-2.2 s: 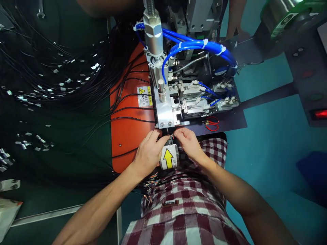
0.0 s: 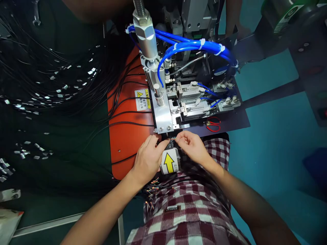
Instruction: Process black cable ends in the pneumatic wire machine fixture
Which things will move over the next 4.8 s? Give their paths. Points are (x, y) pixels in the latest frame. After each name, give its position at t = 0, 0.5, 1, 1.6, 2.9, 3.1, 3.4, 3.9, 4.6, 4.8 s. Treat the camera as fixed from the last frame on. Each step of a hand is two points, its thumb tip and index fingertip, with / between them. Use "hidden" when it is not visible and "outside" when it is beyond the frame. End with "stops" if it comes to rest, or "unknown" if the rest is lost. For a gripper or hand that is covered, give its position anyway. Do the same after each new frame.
black cable with stripped end: (116, 163) (116, 164) (118, 164) (113, 160) (109, 149) stops
black cable with stripped end: hidden hidden hidden hidden (94, 175) (76, 181) outside (91, 183) (114, 174) (113, 172)
left hand: (163, 145)/(169, 140) (163, 148)/(168, 140) (161, 148)/(169, 140) (147, 160)/(151, 145) (94, 176)/(102, 176) (88, 181)/(94, 179) (52, 186)/(59, 179) (150, 177)/(155, 173) (168, 161)/(172, 163) (172, 165)/(174, 167)
right hand: (176, 139)/(176, 143) (174, 135)/(176, 139) (174, 135)/(176, 141) (176, 135)/(176, 140) (181, 165)/(183, 168) (177, 166)/(179, 169) (163, 179)/(156, 164) (163, 175)/(166, 169) (181, 156)/(179, 152) (176, 158)/(177, 159)

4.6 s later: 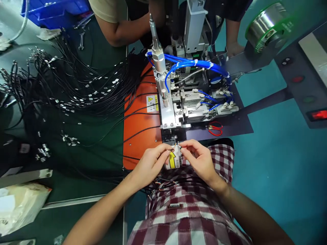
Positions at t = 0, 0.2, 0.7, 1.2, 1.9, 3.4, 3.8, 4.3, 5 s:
black cable with stripped end: (127, 157) (127, 155) (126, 161) stops
left hand: (170, 152)/(174, 155) (173, 155)/(175, 159) (176, 156)/(175, 157) (172, 151)/(171, 151) (171, 152)/(169, 152) (168, 150)/(167, 152) (168, 150)/(166, 151) (170, 152)/(168, 154) (168, 151)/(166, 158)
right hand: (181, 149)/(180, 147) (177, 150)/(177, 152) (177, 150)/(174, 151) (177, 152)/(173, 151) (171, 151)/(171, 152) (174, 157)/(168, 150) (173, 160)/(166, 154) (172, 152)/(171, 153) (170, 151)/(171, 154)

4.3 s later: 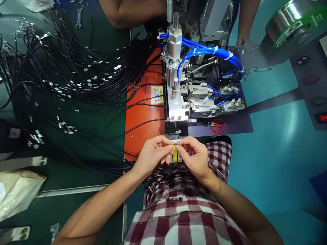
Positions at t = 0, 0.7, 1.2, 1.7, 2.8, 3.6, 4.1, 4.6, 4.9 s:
left hand: (176, 145)/(173, 147) (174, 144)/(172, 151) (175, 143)/(172, 148) (171, 141)/(170, 144) (175, 147)/(174, 149) (174, 146)/(171, 148) (174, 147)/(171, 149) (177, 151)/(178, 143) (177, 155)/(184, 151)

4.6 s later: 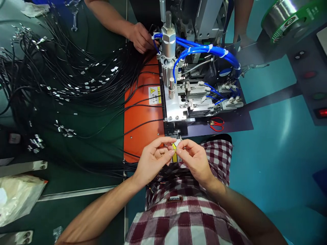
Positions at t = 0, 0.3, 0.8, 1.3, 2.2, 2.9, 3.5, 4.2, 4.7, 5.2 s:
black cable with stripped end: (127, 154) (128, 153) (128, 153) (128, 153) (131, 151) (133, 150) (129, 153) (130, 156) (128, 158) (128, 154)
left hand: (175, 151)/(176, 143) (176, 156)/(183, 151) (176, 157)/(179, 155) (176, 154)/(176, 149) (170, 160)/(184, 156) (161, 159)/(169, 159) (160, 153)/(169, 159) (178, 152)/(174, 154) (176, 152)/(175, 156) (174, 147)/(173, 150)
right hand: (175, 148)/(179, 151) (176, 152)/(177, 153) (176, 153)/(178, 156) (176, 151)/(179, 154) (179, 153)/(181, 157) (174, 155)/(177, 159) (173, 153)/(177, 160) (178, 156)/(178, 160) (176, 157)/(174, 159) (176, 147)/(177, 151)

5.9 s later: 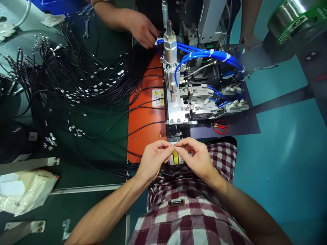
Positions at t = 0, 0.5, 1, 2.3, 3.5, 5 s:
black cable with stripped end: (130, 153) (133, 152) (132, 142) (133, 137) stops
left hand: (176, 146)/(174, 149) (178, 150)/(175, 152) (173, 137)/(178, 133) stops
right hand: (177, 147)/(177, 148) (180, 152)/(179, 157) (184, 132)/(186, 138) (184, 132)/(184, 136) (183, 130)/(184, 136) (186, 132)/(184, 135)

